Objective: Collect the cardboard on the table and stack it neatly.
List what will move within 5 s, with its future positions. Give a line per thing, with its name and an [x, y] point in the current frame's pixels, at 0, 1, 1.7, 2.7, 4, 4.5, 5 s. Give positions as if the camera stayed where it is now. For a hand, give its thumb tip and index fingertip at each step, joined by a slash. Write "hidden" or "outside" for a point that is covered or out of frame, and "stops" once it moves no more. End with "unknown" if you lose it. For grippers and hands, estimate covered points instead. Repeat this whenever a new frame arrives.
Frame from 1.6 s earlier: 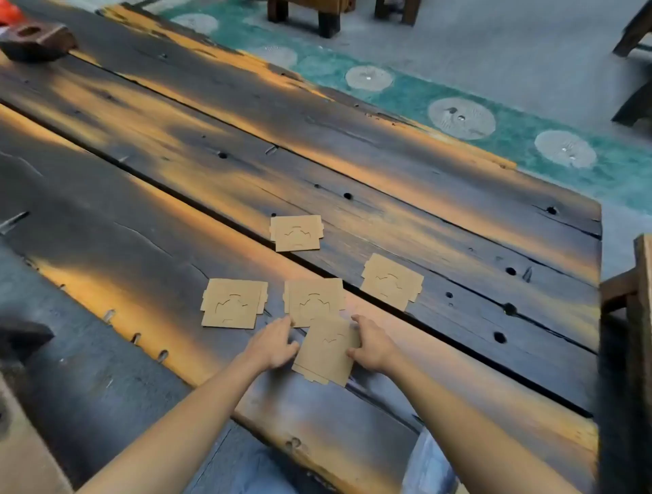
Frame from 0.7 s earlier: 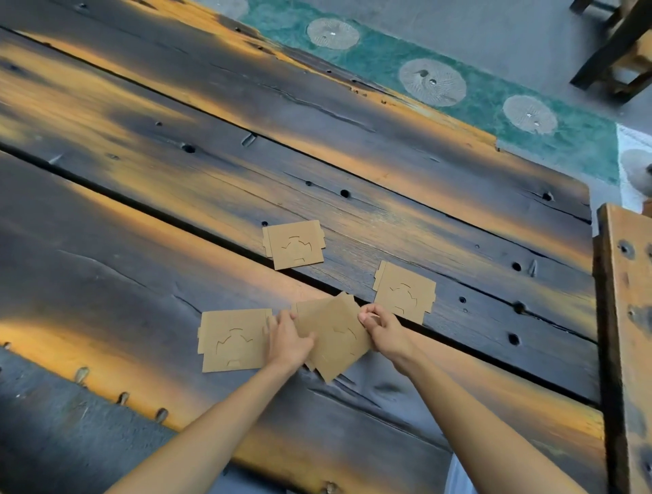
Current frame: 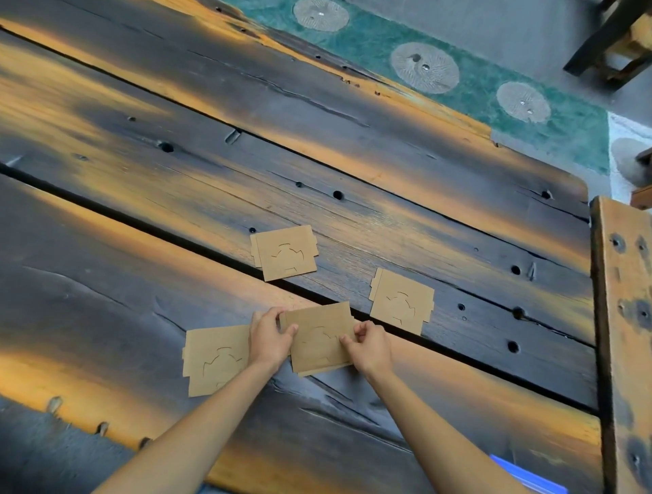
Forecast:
brown die-cut cardboard piece: [319, 337] [325, 352] [342, 346] [402, 303] [371, 313] [294, 333] [229, 354]
brown die-cut cardboard piece: [319, 341] [317, 354] [340, 350] hidden hidden hidden hidden
left hand: [295, 324]/[286, 310] [304, 352]/[299, 330] [322, 339]/[326, 304] [379, 291]/[362, 275] [342, 312]/[335, 299] [260, 331]/[256, 322] [191, 357]/[189, 352]
right hand: [341, 337]/[354, 337] [338, 338]/[351, 325] [371, 337]/[373, 324] [435, 309]/[434, 307] [402, 313]/[402, 308] [328, 328]/[330, 320] [268, 345]/[267, 335]

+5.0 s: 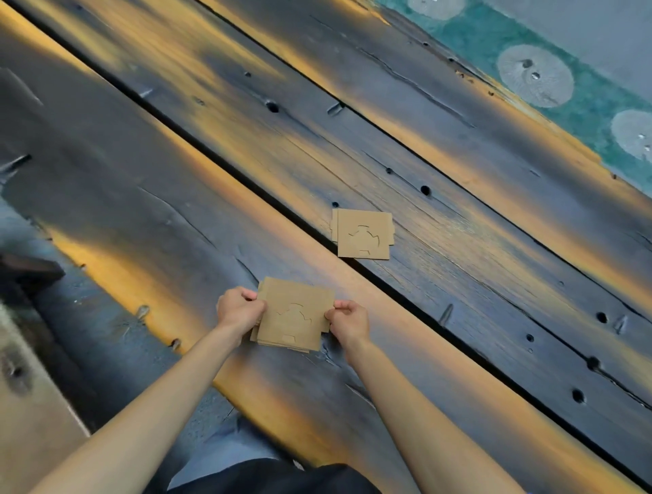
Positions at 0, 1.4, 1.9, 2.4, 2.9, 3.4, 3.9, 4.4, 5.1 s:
brown die-cut cardboard piece: [293, 314] [309, 311] [338, 287] [365, 238] [366, 236] [378, 269] [381, 317] [383, 364] [381, 381]
left hand: [262, 306]/[261, 301] [282, 299]/[284, 292] [307, 277]/[311, 265] [339, 237]/[325, 225] [339, 234]/[332, 229] [351, 260]/[339, 251] [351, 300]/[361, 295] [352, 340]/[359, 350] [351, 354]/[365, 368]
right hand: [329, 316]/[330, 307] [340, 321]/[342, 320] [366, 298]/[373, 289] [394, 242]/[395, 235] [394, 236]/[394, 227] [403, 272]/[410, 263] [408, 321]/[404, 316] [425, 368]/[406, 378] [423, 379]/[399, 389]

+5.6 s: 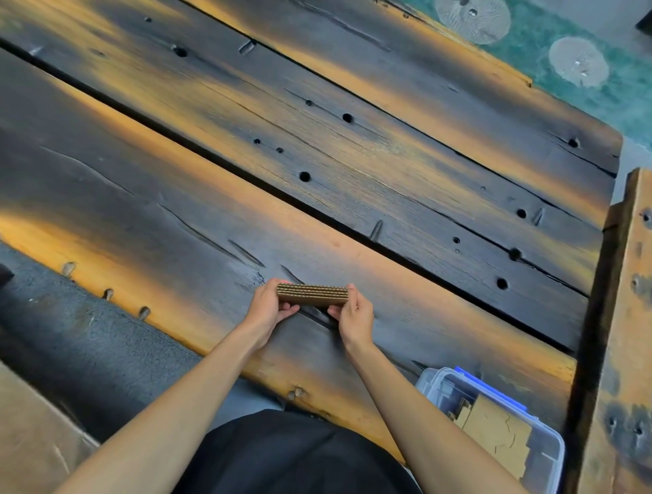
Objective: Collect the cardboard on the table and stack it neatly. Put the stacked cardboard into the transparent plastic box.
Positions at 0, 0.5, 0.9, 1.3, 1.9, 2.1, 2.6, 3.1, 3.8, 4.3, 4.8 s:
brown die-cut cardboard piece: [313, 294] [319, 301] [325, 303] [372, 347] [483, 419] [500, 448] [504, 460] [485, 455] [480, 451] stops
left hand: [278, 287]/[290, 288] [293, 292]/[301, 290] [304, 300]/[299, 283] [366, 334]/[372, 320] [478, 431]/[474, 402] [498, 448]/[507, 423] [502, 446]/[491, 423] [487, 440]/[491, 412] [500, 409]/[495, 417] outside/[547, 493] outside
right hand: [351, 287]/[334, 298] [353, 288]/[336, 296] [353, 311]/[369, 279] [404, 345]/[399, 331] [508, 438]/[493, 426] [540, 484]/[531, 475] outside outside outside outside outside

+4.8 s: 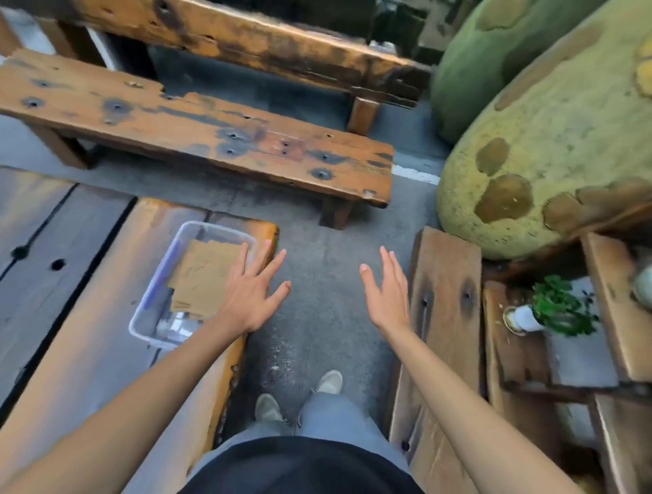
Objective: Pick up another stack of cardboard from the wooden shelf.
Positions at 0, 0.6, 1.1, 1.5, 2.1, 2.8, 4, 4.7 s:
left hand: [288, 283]/[281, 250] [480, 318]/[480, 284] outside outside outside outside outside outside
right hand: [366, 268]/[384, 249] [547, 351]/[567, 340] outside outside unknown

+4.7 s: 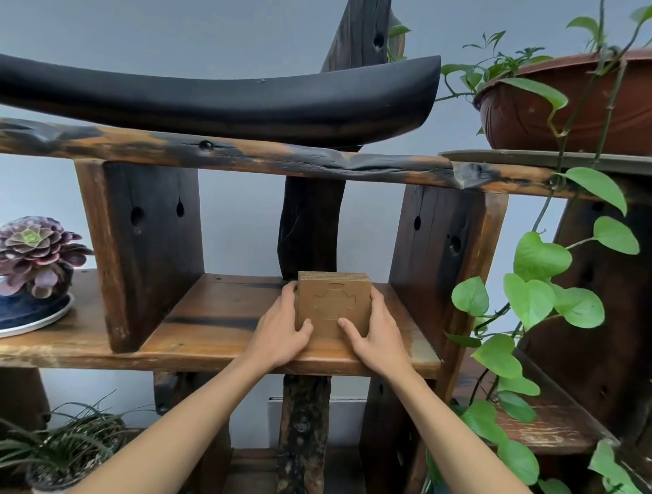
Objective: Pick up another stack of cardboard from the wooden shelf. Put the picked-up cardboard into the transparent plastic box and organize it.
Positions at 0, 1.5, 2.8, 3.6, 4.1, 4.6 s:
stack of brown cardboard: [333, 306] [269, 480] outside hidden hidden hidden
left hand: [312, 319]/[298, 280] outside unknown
right hand: [339, 318]/[365, 284] [305, 491]/[305, 458] outside unknown

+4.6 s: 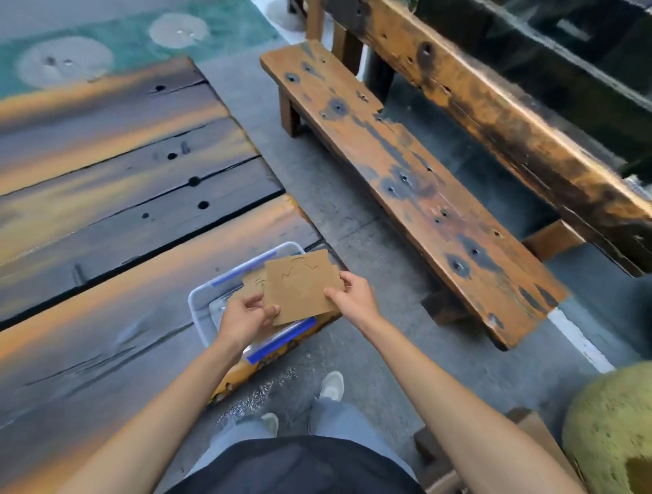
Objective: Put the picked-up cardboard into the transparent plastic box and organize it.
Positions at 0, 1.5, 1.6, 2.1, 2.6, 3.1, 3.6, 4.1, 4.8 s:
stack of brown cardboard: [302, 286] [273, 295] [271, 296] [274, 295] [274, 299] [279, 303] [284, 311] [284, 312] [259, 275]
transparent plastic box with blue latches: [255, 304] [255, 304] [255, 304] [259, 300] [258, 300] [262, 305] [265, 312] [265, 314] [242, 272]
left hand: [277, 311]/[262, 298] [269, 297]/[246, 294] [269, 293]/[247, 293] [274, 289]/[249, 285] [272, 299]/[246, 276] [279, 305]/[254, 295] [285, 310]/[262, 300] [283, 312]/[258, 295] [255, 274]/[234, 254]
right hand: [326, 293]/[326, 280] [267, 274]/[283, 257] [268, 273]/[284, 255] [267, 284]/[278, 257] [262, 295]/[277, 270] [267, 298]/[281, 276] [269, 304]/[278, 283] [273, 308]/[277, 284] [251, 269]/[264, 248]

